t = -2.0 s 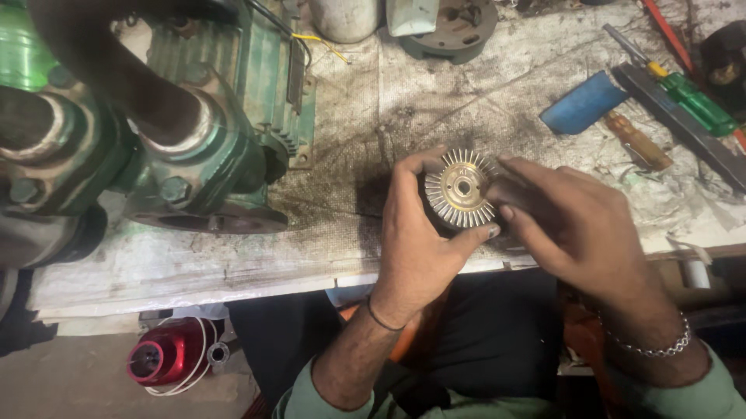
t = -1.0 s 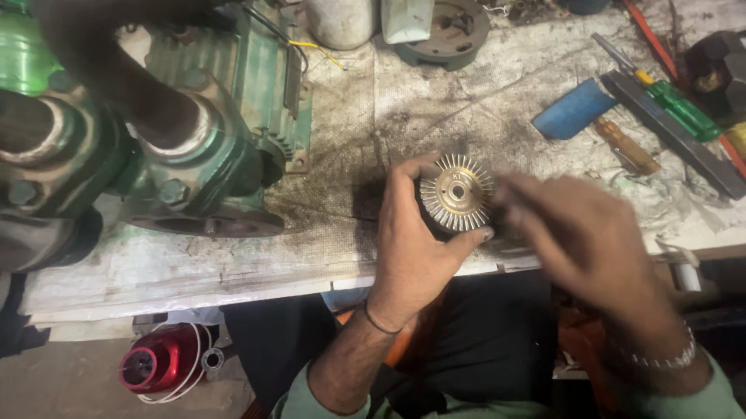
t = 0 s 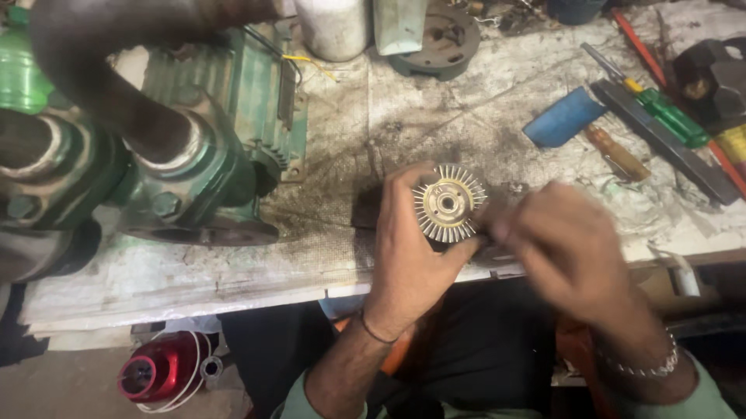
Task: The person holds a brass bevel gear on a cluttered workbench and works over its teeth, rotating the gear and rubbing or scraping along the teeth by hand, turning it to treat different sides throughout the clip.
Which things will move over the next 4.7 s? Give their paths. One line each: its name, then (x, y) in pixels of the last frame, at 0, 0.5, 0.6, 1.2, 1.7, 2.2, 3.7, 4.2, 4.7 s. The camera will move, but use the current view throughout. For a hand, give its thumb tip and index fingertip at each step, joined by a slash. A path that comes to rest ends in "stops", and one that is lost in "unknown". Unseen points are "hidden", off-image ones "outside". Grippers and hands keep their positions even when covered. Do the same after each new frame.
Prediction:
small brown sandpaper piece: (490, 216) (479, 221) (504, 183) (487, 198) (490, 190) (466, 216) (473, 233) (480, 204) (483, 208)
right hand: (500, 229)/(484, 215) (493, 235)/(479, 219) (511, 198)/(503, 185) (499, 213)/(497, 199) (494, 203)/(489, 189) (475, 227)/(472, 218) (481, 246)/(482, 239) (492, 215)/(501, 213) (494, 223)/(487, 210)

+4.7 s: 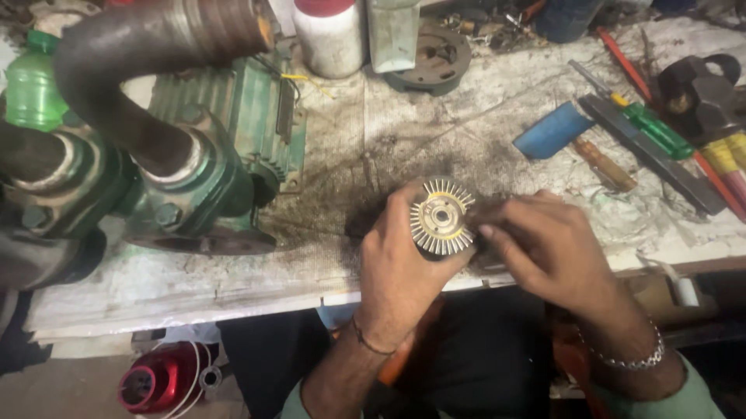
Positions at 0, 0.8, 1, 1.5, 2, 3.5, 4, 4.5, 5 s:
small brown sandpaper piece: (478, 218) (513, 169) (516, 162) (515, 185) (492, 176) (478, 219) (467, 240) (469, 213) (462, 232)
right hand: (489, 232)/(482, 220) (518, 181)/(522, 154) (520, 181)/(521, 145) (513, 191)/(526, 136) (511, 203)/(512, 188) (497, 240)/(484, 217) (474, 259)/(461, 242) (483, 227)/(479, 211) (479, 244)/(478, 229)

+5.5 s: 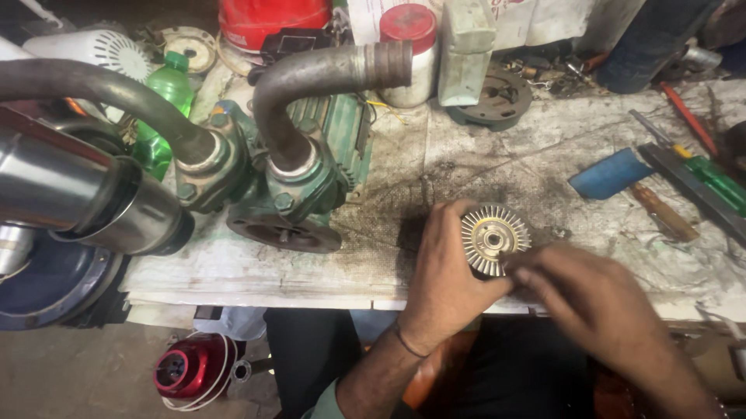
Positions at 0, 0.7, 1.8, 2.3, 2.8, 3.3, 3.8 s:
small brown sandpaper piece: (513, 263) (515, 246) (512, 246) (511, 253) (492, 269) (499, 268) (510, 244)
left hand: (518, 274)/(474, 203) (513, 278)/(476, 205) (511, 278)/(468, 197) (510, 282)/(466, 201) (498, 280)/(469, 200) (508, 277)/(473, 205) (508, 284)/(469, 210)
right hand: (518, 282)/(517, 263) (529, 264)/(521, 244) (520, 264)/(520, 248) (519, 272)/(514, 252) (499, 286)/(495, 268) (507, 282)/(504, 272) (519, 258)/(518, 239)

